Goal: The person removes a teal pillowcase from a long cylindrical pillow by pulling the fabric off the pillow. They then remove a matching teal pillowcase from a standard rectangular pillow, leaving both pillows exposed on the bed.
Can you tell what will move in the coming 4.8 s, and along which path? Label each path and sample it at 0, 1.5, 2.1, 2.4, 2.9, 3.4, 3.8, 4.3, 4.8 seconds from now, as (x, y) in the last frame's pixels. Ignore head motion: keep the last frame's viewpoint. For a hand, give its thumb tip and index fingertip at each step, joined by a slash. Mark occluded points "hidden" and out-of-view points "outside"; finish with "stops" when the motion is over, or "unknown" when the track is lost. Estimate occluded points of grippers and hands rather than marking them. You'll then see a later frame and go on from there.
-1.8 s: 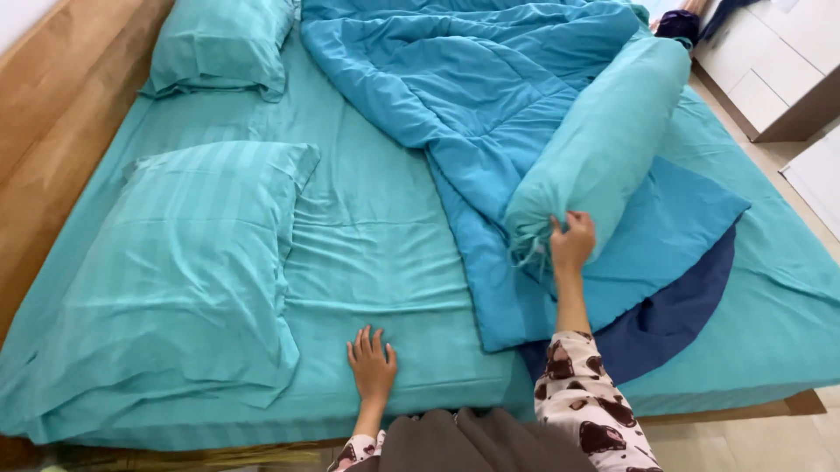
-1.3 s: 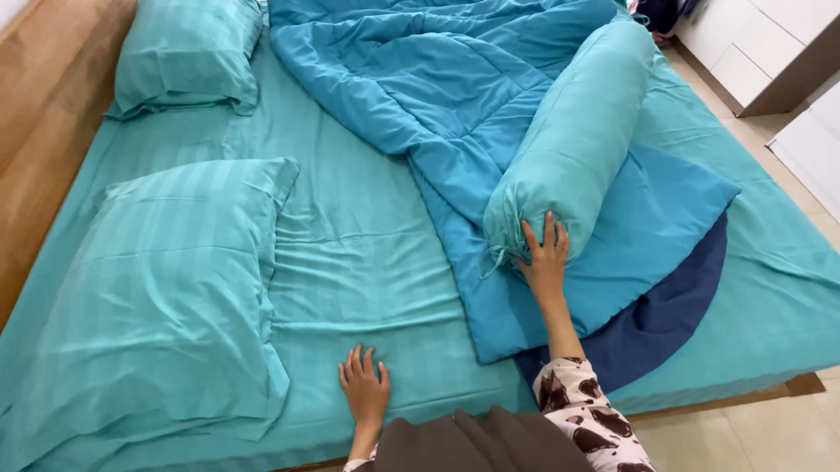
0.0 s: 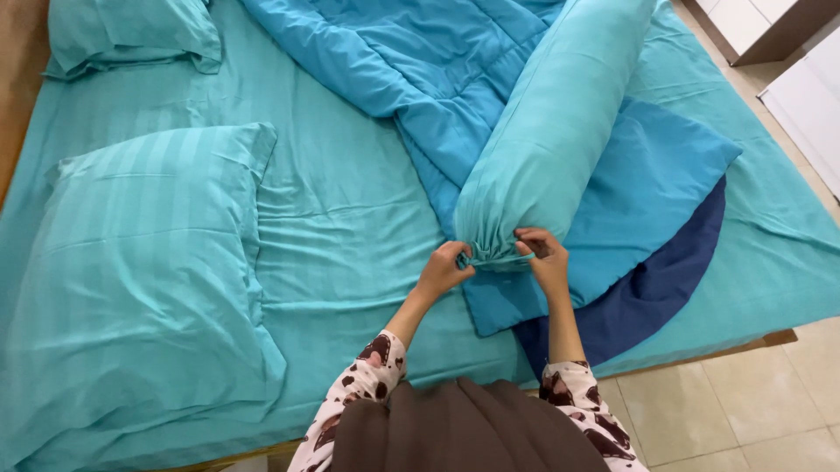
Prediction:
teal bolster pillowcase: (554, 121) (554, 152) (552, 154) (550, 152) (551, 153) (548, 154) (546, 160) stops
left hand: (470, 267)/(469, 255) (488, 293)/(484, 292) (483, 298)/(478, 294) (481, 294)/(478, 286) (487, 295)/(487, 286) (481, 298)/(487, 292) (472, 293)/(475, 282) (484, 313)/(482, 306) (475, 317)/(471, 314)
right hand: (520, 244)/(526, 236) (497, 301)/(502, 297) (490, 301)/(490, 286) (489, 302)/(496, 294) (495, 294)/(502, 292) (496, 306)/(498, 300) (493, 310)/(496, 303) (494, 310)/(495, 303) (481, 300)/(474, 293)

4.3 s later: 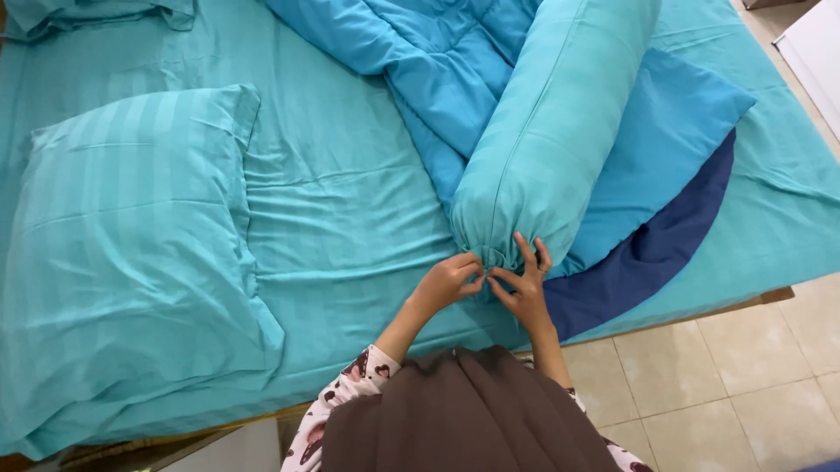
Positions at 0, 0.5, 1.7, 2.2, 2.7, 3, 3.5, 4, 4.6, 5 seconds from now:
teal bolster pillowcase: (558, 125) (555, 123) (562, 121) (567, 120) (570, 118) (573, 119) (575, 118) (587, 105) (588, 110) (576, 117)
left hand: (483, 283)/(481, 275) (473, 287)/(470, 284) (475, 273)/(471, 267) (471, 268)/(468, 261) (480, 277)/(477, 267) (478, 279)/(477, 272) (472, 289)/(471, 281) (491, 280)/(483, 266) (459, 254)/(461, 266) (457, 270)/(465, 290)
right hand: (492, 280)/(494, 273) (480, 270)/(474, 263) (484, 262)/(483, 259) (483, 271)/(478, 263) (485, 265)/(487, 261) (484, 264)/(493, 270) (476, 281)/(489, 282) (563, 250)/(532, 257) (541, 276)/(543, 268) (484, 278)/(491, 268)

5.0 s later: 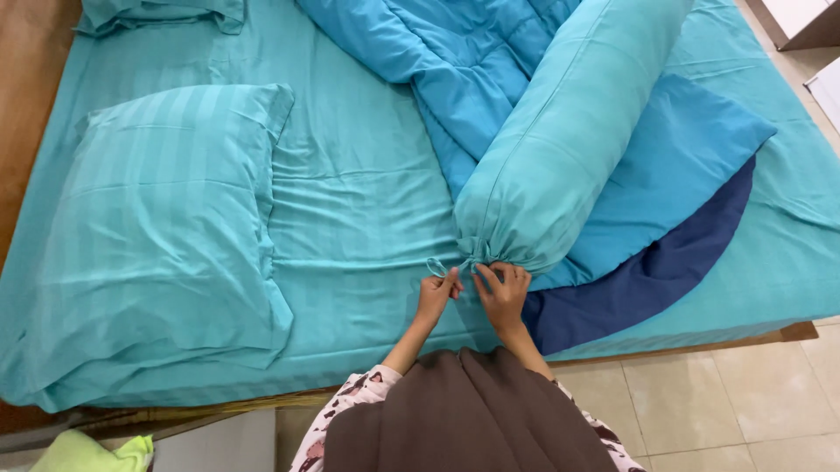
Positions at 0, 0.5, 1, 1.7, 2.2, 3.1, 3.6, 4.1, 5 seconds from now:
teal bolster pillowcase: (572, 127) (563, 133) (561, 131) (567, 129) (567, 132) (563, 124) (557, 129) (557, 135) (552, 143)
left hand: (452, 269)/(459, 290) (463, 274)/(465, 269) (442, 307)/(437, 298) (448, 282)/(442, 291) (329, 280)/(321, 277) (460, 256)/(448, 224) (430, 250)/(419, 220) (467, 261)/(435, 241) (423, 245)/(427, 207)
right hand: (474, 275)/(480, 266) (455, 320)/(459, 319) (467, 304)/(477, 299) (479, 286)/(474, 272) (481, 282)/(485, 273) (498, 273)/(507, 260) (551, 271)/(567, 269) (514, 270)/(561, 267) (559, 280)/(595, 260)

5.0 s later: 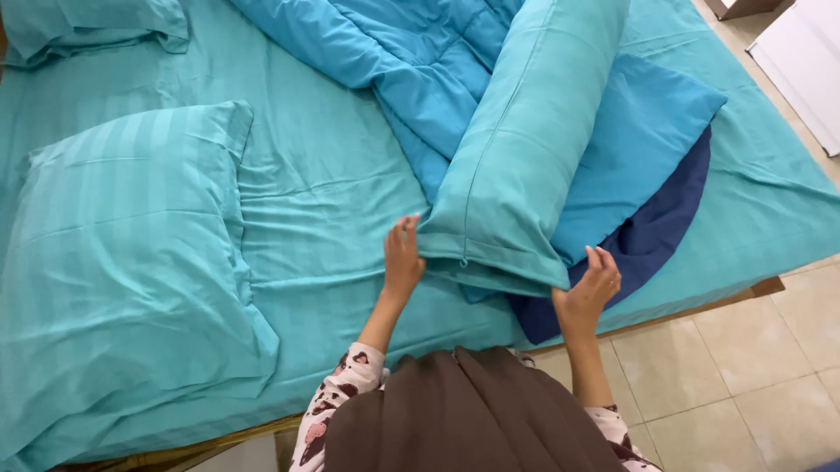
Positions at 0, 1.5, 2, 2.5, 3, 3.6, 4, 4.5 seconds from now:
teal bolster pillowcase: (532, 136) (542, 85) (525, 100) (511, 102) (491, 163) (485, 157) (475, 108) (512, 86)
white bolster pillow with gray stripe: hidden (486, 238) (475, 245) (468, 240) (429, 337) (437, 314) (428, 252) (450, 230)
left hand: (414, 251)/(414, 213) (438, 221)/(434, 204) (437, 244)/(424, 222) (413, 238)/(423, 219) (380, 316)/(390, 302) (400, 280)/(404, 263) (403, 226)/(410, 215) (424, 230)/(418, 215)
right hand: (553, 270)/(587, 247) (549, 226)/(553, 218) (507, 283)/(531, 241) (505, 278)/(505, 265) (454, 368)/(469, 351) (492, 318)/(496, 300) (496, 257)/(498, 235) (523, 235)/(518, 184)

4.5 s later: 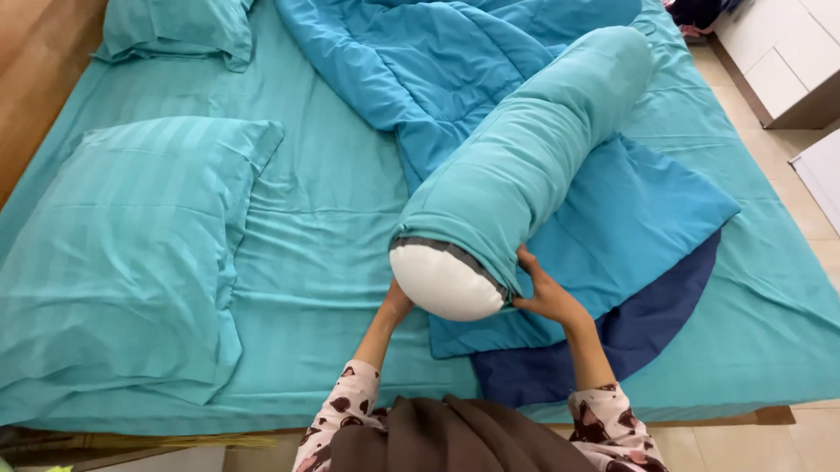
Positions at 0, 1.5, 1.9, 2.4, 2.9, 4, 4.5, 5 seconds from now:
teal bolster pillowcase: (528, 155) (536, 152) (535, 152) (547, 165) (563, 152) (633, 187) (645, 170) (582, 144)
white bolster pillow with gray stripe: (446, 278) (420, 276) (469, 307) (474, 330) (490, 303) (551, 347) (532, 314) (430, 265)
left hand: (423, 273)/(422, 256) (426, 293)/(414, 272) (454, 332)/(459, 322) (492, 340)/(499, 336) (499, 366)/(493, 349) (561, 378)/(547, 379) (483, 351)/(454, 355) (466, 284)/(441, 257)
right hand: (514, 298)/(517, 247) (468, 299)/(482, 268) (533, 241)/(531, 233) (480, 317)/(471, 290) (498, 228)/(508, 224) (583, 290)/(596, 296) (596, 234)/(598, 228) (514, 262)/(526, 237)

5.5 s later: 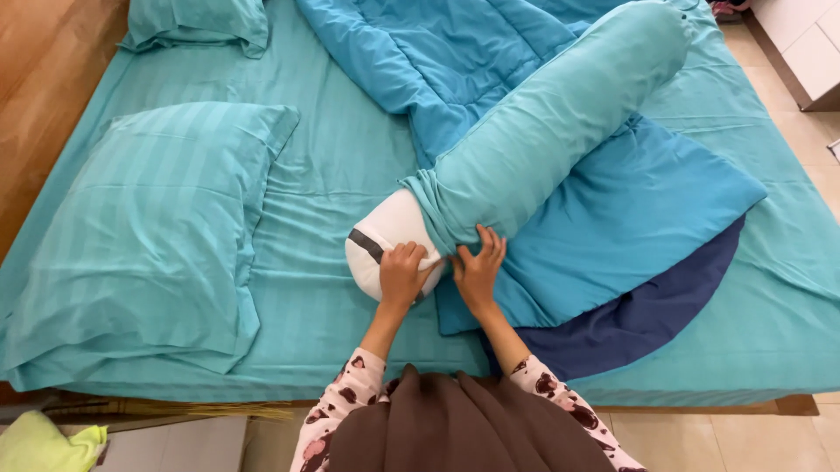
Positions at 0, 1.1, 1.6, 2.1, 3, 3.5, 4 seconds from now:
teal bolster pillowcase: (551, 128) (558, 120) (630, 209) (627, 210) (641, 195) (640, 178) (611, 153)
white bolster pillow with gray stripe: (394, 244) (450, 277) (428, 291) (438, 321) (474, 301) (428, 275) (413, 246)
left hand: (441, 261)/(425, 257) (398, 262)/(391, 265) (394, 254)/(378, 246) (450, 285)/(436, 260) (422, 318)/(403, 283) (357, 252)/(348, 238) (448, 242)/(441, 210)
right hand: (452, 256)/(461, 249) (527, 179)/(534, 178) (578, 298)/(583, 296) (532, 291)/(553, 276) (645, 215)/(655, 193) (589, 193)/(597, 196) (534, 202)/(544, 176)

